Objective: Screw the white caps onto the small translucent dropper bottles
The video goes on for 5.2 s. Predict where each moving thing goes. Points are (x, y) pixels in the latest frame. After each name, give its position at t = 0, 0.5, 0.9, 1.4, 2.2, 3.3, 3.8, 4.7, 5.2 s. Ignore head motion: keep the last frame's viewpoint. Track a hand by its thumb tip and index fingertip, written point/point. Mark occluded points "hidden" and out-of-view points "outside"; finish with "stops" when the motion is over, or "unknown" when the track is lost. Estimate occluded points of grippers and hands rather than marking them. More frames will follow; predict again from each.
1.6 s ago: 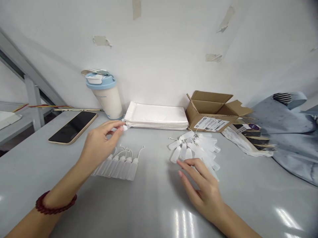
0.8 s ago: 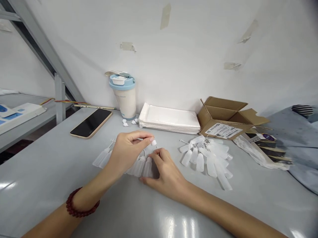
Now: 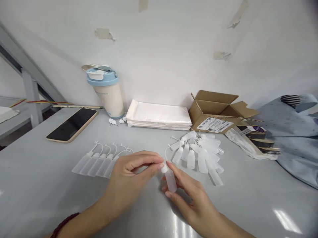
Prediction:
small translucent dropper bottle: (170, 180) (173, 185) (177, 180) (176, 177) (178, 187) (180, 198) (186, 191) (189, 183) (188, 187)
white needle-tip cap: (164, 169) (164, 169) (164, 169) (166, 172) (166, 181) (165, 192) (172, 186) (172, 182) (171, 188)
left hand: (162, 163)/(166, 165) (162, 161)/(162, 161) (162, 160)/(160, 160) (166, 165)/(169, 166) (174, 179)/(170, 187) (179, 180)/(166, 195) (178, 182)/(168, 198) (176, 185)/(172, 202) (176, 188)/(166, 203)
right hand: (172, 191)/(167, 162) (174, 199)/(168, 167) (180, 192)/(172, 171) (192, 189)/(178, 177) (191, 195)/(175, 194) (190, 221)/(177, 205) (195, 205)/(180, 198) (192, 191)/(183, 182) (191, 198)/(182, 181)

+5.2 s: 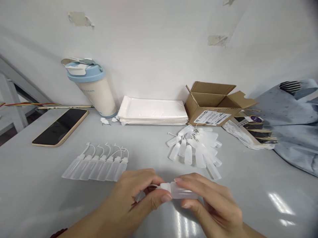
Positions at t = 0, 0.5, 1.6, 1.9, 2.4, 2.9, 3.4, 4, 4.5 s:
small translucent dropper bottle: (181, 191) (178, 196) (182, 190) (181, 197) (176, 193) (182, 181) (204, 149) hidden hidden
white needle-tip cap: (165, 188) (167, 199) (165, 191) (165, 200) (168, 198) (167, 180) (193, 141) hidden hidden
white needle-tip cap: hidden hidden hidden hidden hidden hidden (105, 122) (102, 130) (120, 135)
left hand: (170, 189)/(162, 204) (166, 208)/(158, 213) (168, 199)/(158, 208) (168, 204)/(153, 222) (165, 201)/(158, 212) (152, 168)/(156, 166) (101, 127)/(108, 125) (110, 131)/(110, 124) (127, 136)/(124, 132)
right hand: (186, 199)/(175, 183) (177, 183)/(190, 206) (180, 195)/(175, 181) (179, 196)/(172, 200) (172, 178)/(180, 199) (181, 184)/(172, 173) (198, 148)/(198, 134) (171, 186)/(162, 178) (115, 184)/(126, 162)

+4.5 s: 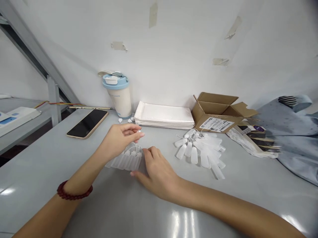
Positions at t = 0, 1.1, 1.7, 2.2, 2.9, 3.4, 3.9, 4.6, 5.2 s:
small translucent dropper bottle: (136, 162) (144, 159) (172, 167) (178, 183) (182, 177) (185, 174) stops
white needle-tip cap: (139, 132) (142, 130) (163, 152) (174, 170) (172, 168) (175, 166) (174, 167) (175, 172) (177, 173)
left hand: (145, 133)/(141, 130) (147, 131)/(145, 134) (169, 151)/(168, 154) (179, 174)/(177, 174) (175, 168)/(174, 174) (177, 163)/(174, 172) (173, 168)/(175, 167) (175, 168)/(164, 187) (175, 176)/(177, 179)
right hand: (132, 172)/(140, 156) (143, 161)/(150, 172) (172, 171)/(174, 178) (178, 186)/(177, 190) (183, 181)/(180, 177) (186, 177)/(182, 180) (185, 176)/(186, 187) (189, 178)/(182, 178) (187, 166)/(189, 185)

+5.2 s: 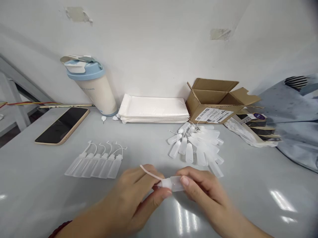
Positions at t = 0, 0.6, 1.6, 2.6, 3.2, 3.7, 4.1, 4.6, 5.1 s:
small translucent dropper bottle: (177, 184) (178, 187) (179, 183) (202, 140) hidden hidden hidden hidden hidden
small translucent dropper bottle: (115, 167) (115, 167) (115, 167) (115, 167) (115, 167) (115, 167) (115, 167) (116, 165) (119, 163)
white needle-tip cap: (166, 184) (167, 187) (168, 184) (191, 139) hidden hidden hidden hidden hidden
white needle-tip cap: hidden hidden hidden hidden hidden (100, 125) (103, 123) (114, 136) (110, 132)
left hand: (164, 188)/(166, 191) (167, 192)/(163, 203) (168, 188)/(163, 192) (103, 124)/(107, 124) unknown
right hand: (179, 174)/(182, 196) (180, 175)/(183, 199) (174, 167)/(191, 191) (202, 142)/(205, 136) (186, 157)/(187, 150) (130, 181)/(132, 170) (119, 165)/(129, 168) (115, 165)/(125, 175) (115, 167)/(125, 171)

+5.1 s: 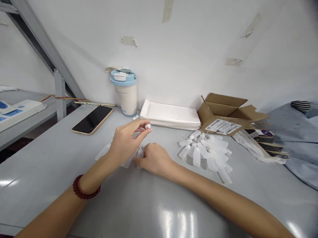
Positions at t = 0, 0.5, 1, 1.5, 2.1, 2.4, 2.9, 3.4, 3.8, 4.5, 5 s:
small translucent dropper bottle: (140, 156) (163, 157) (192, 174) (195, 173) (192, 175) (188, 180) (189, 184) (192, 187) (194, 188) (192, 186) (194, 183)
white needle-tip cap: (148, 126) (155, 139) (185, 158) (182, 161) (180, 165) (187, 167) (188, 170) (188, 171) (187, 174) stops
left hand: (150, 129)/(150, 126) (156, 133)/(153, 139) (174, 163)/(182, 159) (170, 164)/(175, 167) (179, 166)/(175, 170) (184, 165)/(182, 170) (186, 169)/(185, 175) (185, 173)/(185, 174) (187, 177)/(185, 182) (186, 182)/(182, 187) (188, 175)/(184, 185)
right hand: (136, 160)/(144, 164) (161, 155)/(166, 166) (190, 169)/(197, 184) (194, 173)/(199, 187) (191, 177)/(198, 188) (186, 185)/(193, 194) (187, 186)/(189, 195) (188, 182)/(187, 198) (191, 185)/(192, 206) (189, 187)/(189, 202) (192, 178)/(188, 194)

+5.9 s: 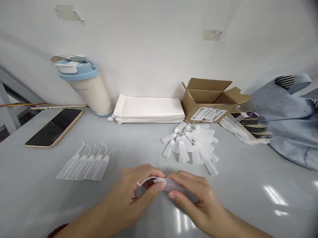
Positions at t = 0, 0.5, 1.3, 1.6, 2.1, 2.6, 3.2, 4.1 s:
small translucent dropper bottle: (173, 186) (175, 187) (175, 186) (175, 188) (175, 189) (194, 155) (199, 151) hidden
white needle-tip cap: (160, 182) (163, 184) (162, 184) (163, 187) (165, 189) (183, 146) hidden hidden
white needle-tip cap: hidden hidden hidden hidden hidden (111, 119) (110, 124) (109, 133)
left hand: (163, 183)/(165, 186) (162, 183)/(152, 205) (159, 188)/(162, 195) (160, 190)/(159, 203) (162, 191)/(156, 205) (139, 151)/(142, 148) (122, 132)/(125, 124) (115, 132)/(117, 132)
right hand: (170, 191)/(163, 191) (176, 193)/(167, 183) (170, 183)/(168, 196) (172, 187)/(166, 193) (170, 178)/(185, 193) (193, 161)/(184, 147) (196, 156)/(199, 144) (121, 179)/(125, 182)

